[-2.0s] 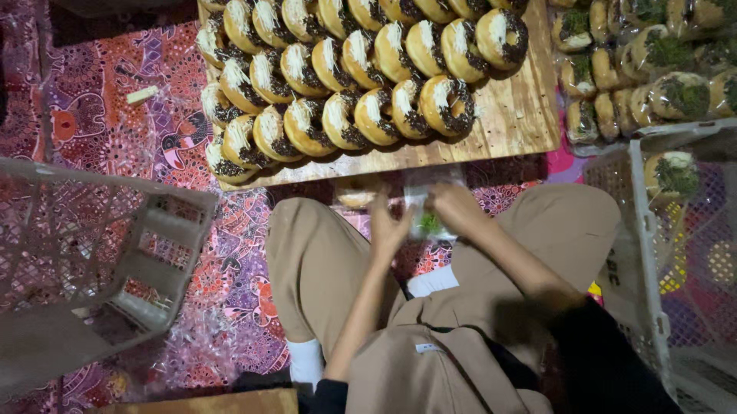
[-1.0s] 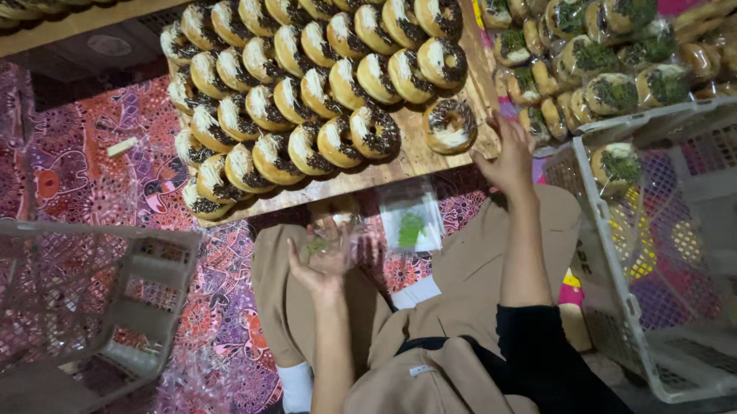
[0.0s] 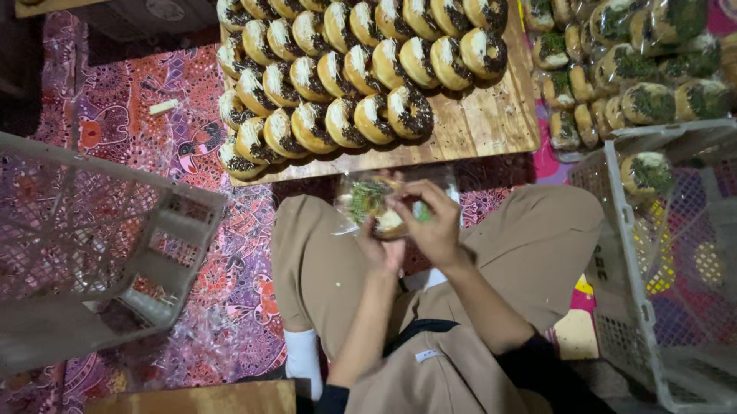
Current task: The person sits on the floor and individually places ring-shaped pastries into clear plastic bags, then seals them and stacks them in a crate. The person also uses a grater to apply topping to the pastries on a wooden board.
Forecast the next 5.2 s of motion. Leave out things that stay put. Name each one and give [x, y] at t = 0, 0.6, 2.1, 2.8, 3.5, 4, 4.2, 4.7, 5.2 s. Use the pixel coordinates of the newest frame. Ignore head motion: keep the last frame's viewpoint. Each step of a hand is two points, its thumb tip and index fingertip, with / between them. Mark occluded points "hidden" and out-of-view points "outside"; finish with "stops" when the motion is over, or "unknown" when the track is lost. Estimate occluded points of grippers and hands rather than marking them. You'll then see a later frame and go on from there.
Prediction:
ring donut with chocolate and cheese topping: [374, 207] [425, 228] [333, 257] [354, 201] [358, 194] stops
ring donut with chocolate and cheese topping: [409, 113] [409, 113] [409, 113] [409, 113] [418, 112] [445, 119] [434, 176] [381, 208] [433, 215]
clear plastic bag with green logo: [368, 204] [424, 231] [337, 261] [356, 204] hidden hidden hidden hidden [358, 197]
clear plastic bag with green logo: hidden hidden [429, 219] [429, 220] [358, 214] [347, 216] [355, 207] [372, 202] [430, 221]
left hand: [363, 215]/[367, 188] [406, 264]/[401, 254] [312, 271]/[310, 272] [390, 208]/[368, 190] [321, 201]/[333, 198] [302, 217]/[326, 200] [308, 217]/[333, 196] [365, 219]/[348, 182] [410, 247]/[404, 238]
right hand: [391, 207]/[395, 195] [422, 272]/[420, 259] [369, 259]/[368, 260] [430, 222]/[427, 219] [400, 140]/[442, 117] [429, 148]/[474, 116] [431, 201]/[452, 161] [391, 213]/[395, 197] [449, 234]/[439, 216]

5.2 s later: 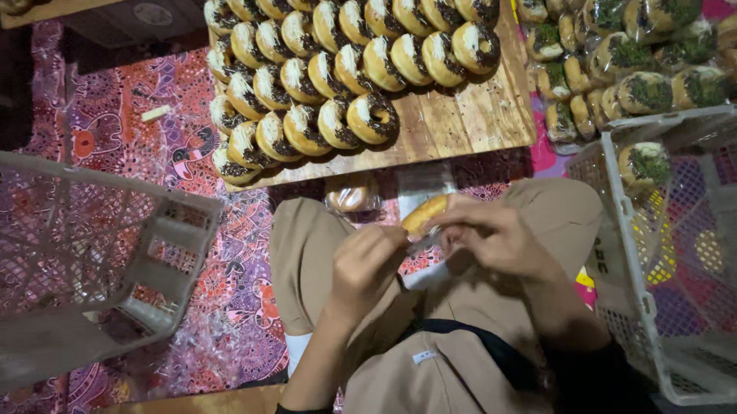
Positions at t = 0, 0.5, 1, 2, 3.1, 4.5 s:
ring donut with chocolate and cheese topping: [352, 192] [352, 192] [352, 192] [352, 192] [476, 210] hidden
ring donut with chocolate and cheese topping: [424, 215] [368, 258] [310, 246] [323, 244] [454, 241] hidden
clear plastic bag with green logo: [355, 194] [355, 194] [355, 194] [355, 194] [488, 204] hidden
clear plastic bag with green logo: [423, 221] [365, 259] [314, 243] [323, 242] [476, 231] hidden
left hand: [405, 247]/[399, 237] [341, 237]/[346, 235] [292, 261]/[293, 263] [299, 266]/[296, 269] [446, 217]/[435, 193] [408, 261]/[407, 253]
right hand: [443, 233]/[432, 215] [468, 229]/[461, 193] [376, 236]/[372, 237] [357, 252]/[357, 253] [455, 248]/[479, 194] [433, 208]/[441, 198]

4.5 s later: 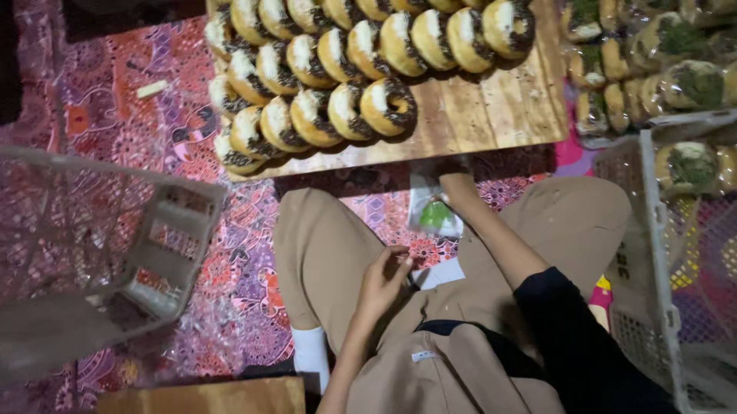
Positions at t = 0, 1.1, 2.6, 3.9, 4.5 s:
ring donut with chocolate and cheese topping: [388, 107] [400, 114] [360, 213] [408, 262] [356, 229]
clear plastic bag with green logo: [435, 209] [311, 222] [360, 212] [409, 261] [359, 227]
left hand: [409, 260]/[407, 251] [276, 217]/[283, 212] [373, 234]/[381, 186] [428, 313]/[418, 295] [314, 218]/[312, 218]
right hand: [435, 197]/[444, 187] [395, 150]/[430, 83] [402, 227]/[408, 204] [439, 291]/[436, 280] [377, 206]/[376, 209]

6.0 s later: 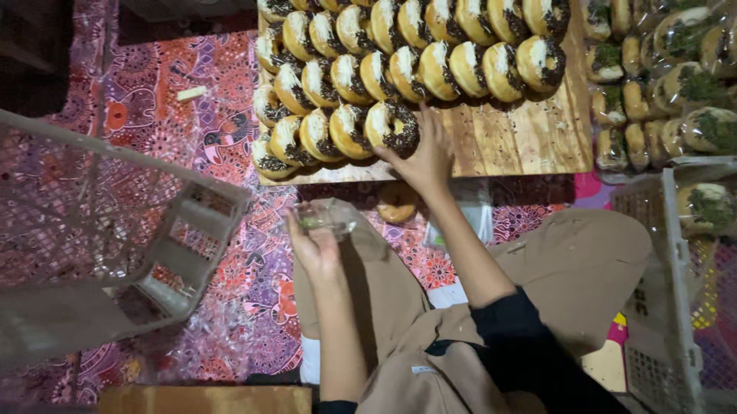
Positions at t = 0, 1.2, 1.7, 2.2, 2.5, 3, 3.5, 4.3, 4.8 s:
ring donut with chocolate and cheese topping: [391, 129] [401, 224] [376, 224] [486, 306] [517, 291] [424, 300] [365, 211] [394, 201] [394, 201]
clear plastic bag with green logo: [326, 219] [374, 216] [376, 225] [478, 296] [502, 284] [419, 296] [366, 215] [393, 203] [393, 203]
clear plastic bag with green logo: hidden hidden hidden hidden hidden [466, 219] [466, 219] [461, 225] [383, 235]
left hand: [288, 213]/[293, 209] [335, 215]/[348, 196] [366, 237]/[371, 203] [457, 279]/[447, 263] [480, 323]/[472, 307] [379, 263]/[381, 267] [344, 227]/[340, 230] [443, 212]/[425, 201] [352, 201]/[367, 189]
right hand: [378, 152]/[423, 113] [399, 250]/[419, 204] [421, 238]/[417, 220] [483, 276]/[486, 264] [481, 318]/[483, 296] [504, 253]/[497, 243] [395, 219]/[394, 221] [461, 228]/[458, 224] [375, 269]/[367, 229]

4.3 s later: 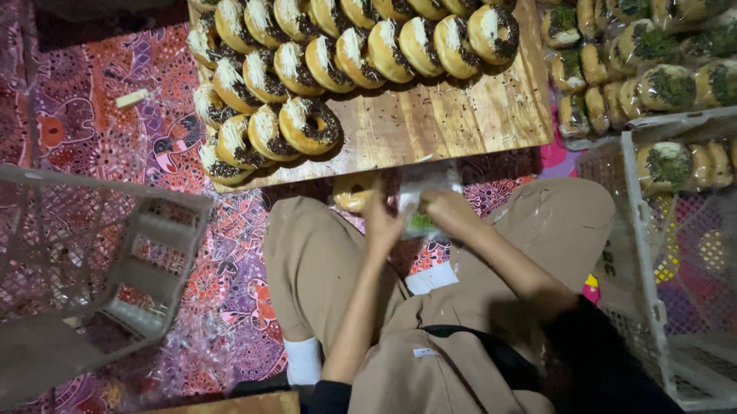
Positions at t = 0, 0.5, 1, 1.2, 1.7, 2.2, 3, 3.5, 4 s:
ring donut with chocolate and cheese topping: [309, 125] [309, 125] [361, 140] [377, 128] [371, 197] [348, 224] [436, 301] [393, 284] [327, 221]
clear plastic bag with green logo: [426, 210] [341, 231] [272, 234] [281, 230] [301, 221] [341, 230] [435, 310] [397, 293] [330, 224]
left hand: [409, 199]/[390, 190] [311, 198]/[327, 184] [243, 236]/[255, 215] [250, 234]/[266, 212] [268, 232]/[281, 205] [325, 227]/[326, 176] [415, 281]/[405, 273] [371, 294]/[367, 289] [308, 239]/[303, 241]
right hand: [430, 213]/[426, 208] [342, 265]/[328, 226] [364, 170]/[366, 100] [389, 147]/[422, 98] [385, 219]/[392, 183] [354, 254]/[369, 198] [459, 255]/[451, 228] [520, 193]/[521, 184] [372, 212]/[369, 211]

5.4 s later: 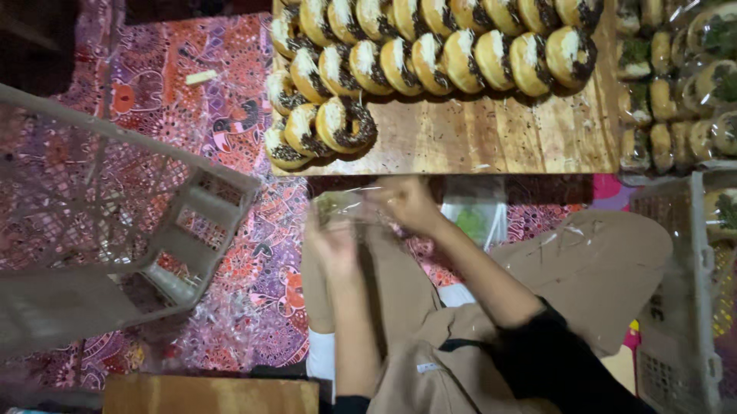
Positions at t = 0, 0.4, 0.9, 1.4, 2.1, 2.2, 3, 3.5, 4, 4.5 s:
ring donut with chocolate and cheese topping: [346, 125] [396, 139] [408, 140] [383, 218] [481, 284] [502, 306] [446, 278] [432, 305] [383, 208] [403, 208]
clear plastic bag with green logo: [346, 208] [285, 234] [330, 211] [380, 214] [470, 275] [489, 296] [442, 269] [426, 295] [383, 210] [400, 212]
left hand: [307, 200]/[315, 194] [258, 245]/[273, 227] [295, 223]/[319, 196] [342, 222]/[347, 178] [436, 251]/[445, 236] [465, 266]/[456, 255] [431, 301]/[429, 297] [394, 297]/[396, 298] [351, 215]/[348, 211] [376, 227]/[367, 227]
right hand: [361, 212]/[361, 189] [406, 163]/[414, 101] [402, 163]/[431, 123] [391, 247]/[408, 188] [484, 267]/[468, 246] [512, 265]/[500, 234] [500, 279]/[490, 266] [505, 229]/[509, 203] [415, 202]/[413, 204] [410, 221]/[424, 228]

